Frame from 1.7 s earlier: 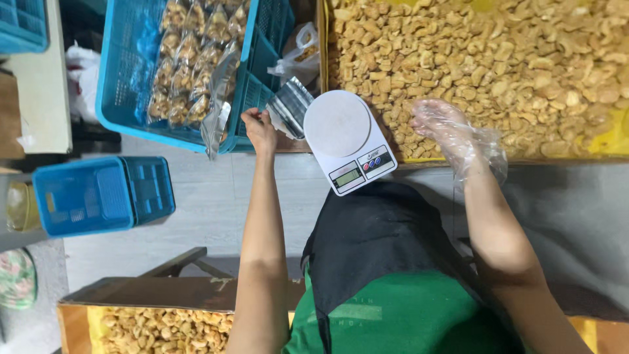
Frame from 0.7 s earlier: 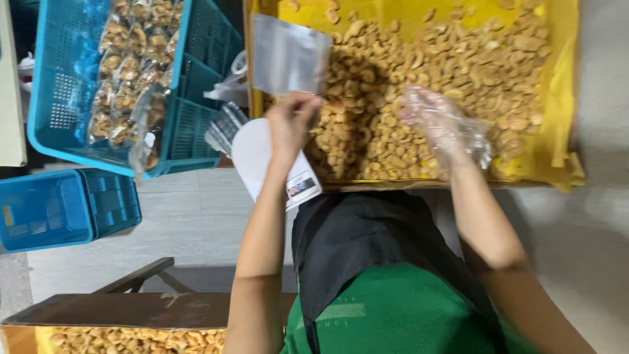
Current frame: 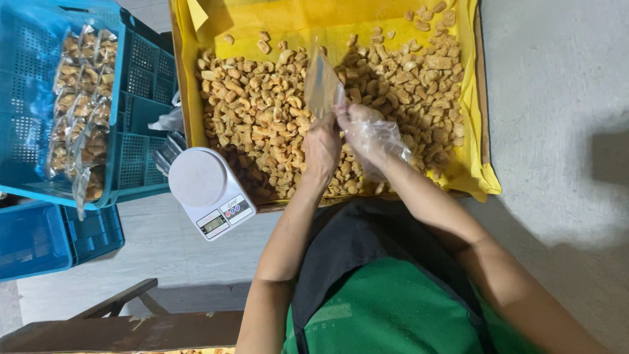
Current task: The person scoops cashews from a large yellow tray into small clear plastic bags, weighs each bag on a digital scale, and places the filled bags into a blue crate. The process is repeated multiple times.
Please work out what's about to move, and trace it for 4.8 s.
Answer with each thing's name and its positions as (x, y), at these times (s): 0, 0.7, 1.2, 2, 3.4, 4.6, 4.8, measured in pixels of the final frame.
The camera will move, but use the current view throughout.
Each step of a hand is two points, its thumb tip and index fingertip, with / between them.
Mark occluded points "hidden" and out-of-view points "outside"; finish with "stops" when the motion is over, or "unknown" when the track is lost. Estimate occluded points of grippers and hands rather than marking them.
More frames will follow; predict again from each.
clear and silver zip pouch: (323, 84) (298, 92) (294, 68) (295, 77) (306, 82) (337, 93) (321, 80)
left hand: (333, 117)/(336, 107) (316, 118)/(318, 86) (286, 113)/(264, 80) (247, 90)/(247, 88) (257, 104)/(240, 79) (273, 91)/(265, 80) (307, 104)/(311, 100)
right hand: (336, 111)/(339, 121) (315, 77)/(314, 88) (289, 81)/(292, 90) (336, 86)/(338, 76) (347, 87)/(349, 84) (374, 96)/(363, 81) (330, 110)/(323, 91)

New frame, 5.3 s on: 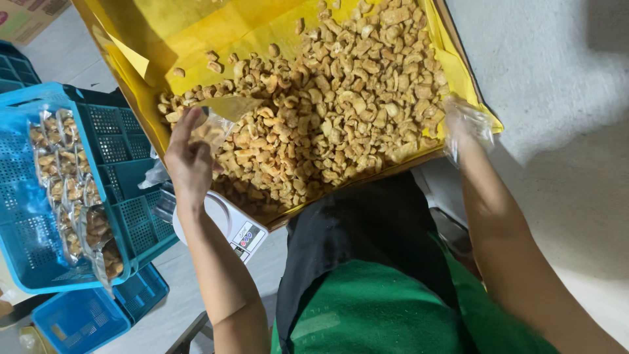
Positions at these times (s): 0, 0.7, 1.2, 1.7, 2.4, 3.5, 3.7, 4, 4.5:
clear and silver zip pouch: (224, 118) (273, 154) (349, 97) (356, 87) (327, 130) (326, 123) (342, 106) (356, 84) (319, 108)
handful of cashews: hidden (386, 90) (395, 42) (383, 41) hidden hidden hidden hidden hidden
handful of cashews: hidden hidden hidden hidden hidden (391, 72) (365, 70) (361, 72) hidden
left hand: (200, 153)/(196, 113) (252, 186)/(242, 149) (351, 120)/(332, 78) (365, 113)/(334, 70) (317, 141)/(319, 103) (326, 147)/(320, 102) (355, 111)/(334, 64) (357, 107)/(339, 60) (310, 123)/(310, 83)
right hand: (443, 90)/(447, 108) (407, 65)/(394, 75) (461, 3)/outside (424, 18)/(402, 1) (428, 92)/(427, 90) (424, 22)/(381, 31) (401, 12)/outside (375, 27)/(366, 12) (433, 89)/(436, 87)

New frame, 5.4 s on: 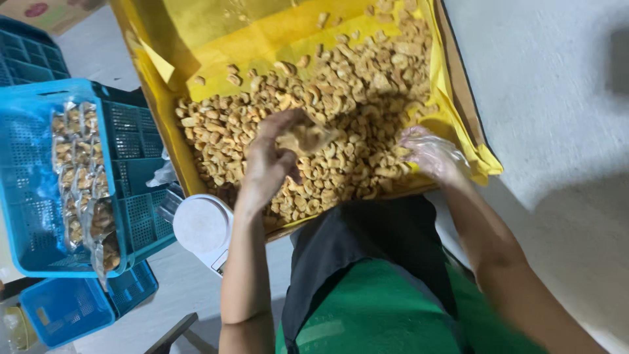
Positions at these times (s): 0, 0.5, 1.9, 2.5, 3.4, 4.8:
clear and silver zip pouch: (309, 138) (325, 130) (167, 247) (164, 248) (221, 105) (230, 105)
handful of cashews: (403, 150) (317, 125) hidden hidden hidden hidden
left hand: (293, 156)/(301, 115) (311, 152)/(307, 113) (153, 271)/(132, 252) (179, 271)/(135, 267) (128, 118)/(139, 127) (185, 91)/(183, 97)
right hand: (400, 136)/(398, 127) (336, 99)/(330, 84) (312, 126)/(310, 117) (328, 124)/(326, 113) (297, 111)/(275, 96) (294, 129)/(285, 123)

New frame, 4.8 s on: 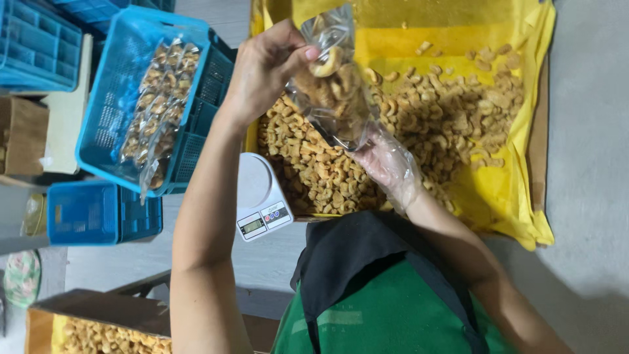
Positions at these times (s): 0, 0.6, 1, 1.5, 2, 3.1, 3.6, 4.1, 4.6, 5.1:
clear and silver zip pouch: (332, 84) (370, 134) (339, 149) (354, 140) (350, 132) (355, 189) (359, 179) (363, 189) (356, 137) (368, 189)
handful of cashews: hidden hidden (476, 155) (424, 121) (357, 128) hidden hidden hidden hidden hidden
left hand: (312, 54)/(305, 60) (345, 135)/(368, 111) (323, 151)/(335, 130) (336, 152)/(352, 125) (350, 149)/(349, 121) (350, 146)/(351, 129) (315, 129)/(315, 94) (351, 141)/(341, 146) (336, 99)/(326, 95) (345, 140)/(340, 149)
right hand: (371, 128)/(364, 120) (499, 157)/(493, 149) (487, 152)/(484, 134) (420, 137)/(416, 111) (377, 144)/(366, 135) (385, 140)/(378, 134) (396, 139)/(393, 133) (369, 158)/(361, 117) (389, 80)/(382, 74) (379, 144)/(370, 131)

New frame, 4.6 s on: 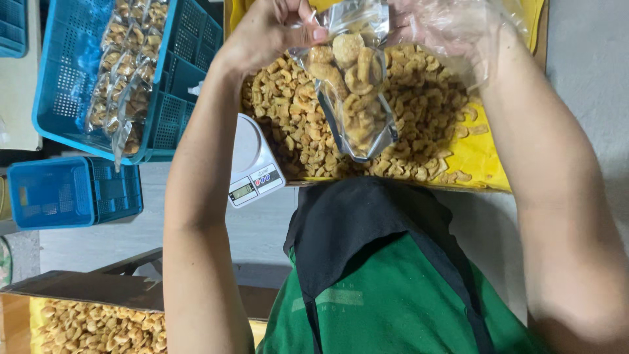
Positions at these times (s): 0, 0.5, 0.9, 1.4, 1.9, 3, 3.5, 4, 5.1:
clear and silver zip pouch: (352, 79) (365, 137) (356, 134) (338, 89) (332, 87) (330, 84) (323, 80) (331, 78) (351, 138)
left hand: (329, 34)/(318, 29) (339, 82)/(335, 92) (333, 87)/(324, 92) (318, 92)/(315, 91) (315, 84)/(311, 83) (320, 81)/(329, 62) (309, 84)/(318, 61) (333, 85)/(327, 78) (331, 81)/(332, 78)
right hand: (390, 4)/(381, 1) (377, 85)/(366, 71) (378, 87)/(373, 84) (394, 68)/(379, 56) (389, 96)/(378, 94) (358, 83)/(357, 79) (348, 72)/(330, 66) (331, 70)/(341, 79) (365, 83)/(362, 76)

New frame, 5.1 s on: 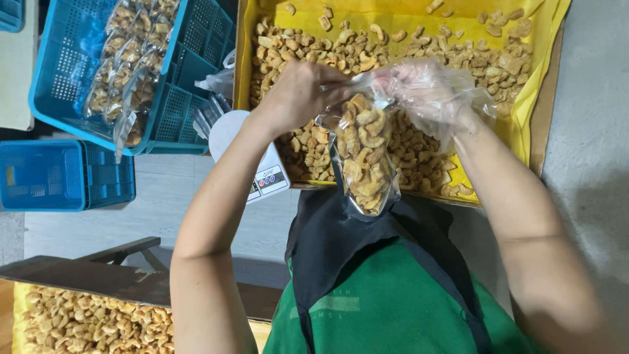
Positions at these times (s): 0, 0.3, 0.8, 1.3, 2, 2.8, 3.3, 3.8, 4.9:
clear and silver zip pouch: (364, 146) (359, 151) (353, 149) (161, 58) (134, 58) (146, 69) stops
clear and silver zip pouch: (209, 117) (209, 117) (209, 117) (209, 117) (209, 117) (206, 123) (271, 41) (365, 37) (350, 34)
left hand: (349, 87)/(349, 84) (361, 93)/(351, 94) (287, 121)/(286, 113) (134, 71)/(140, 48) (159, 61)/(141, 36) (194, 130)/(194, 133) (316, 77)/(312, 81) (339, 44)/(347, 32) (332, 49)/outside
right hand: (380, 91)/(376, 84) (376, 94)/(369, 81) (366, 89)/(357, 83) (304, 41)/(292, 33) (320, 51)/(281, 41) (392, 76)/(388, 70) (341, 67)/(337, 61) (366, 51)/(361, 59) (371, 20)/(370, 21)

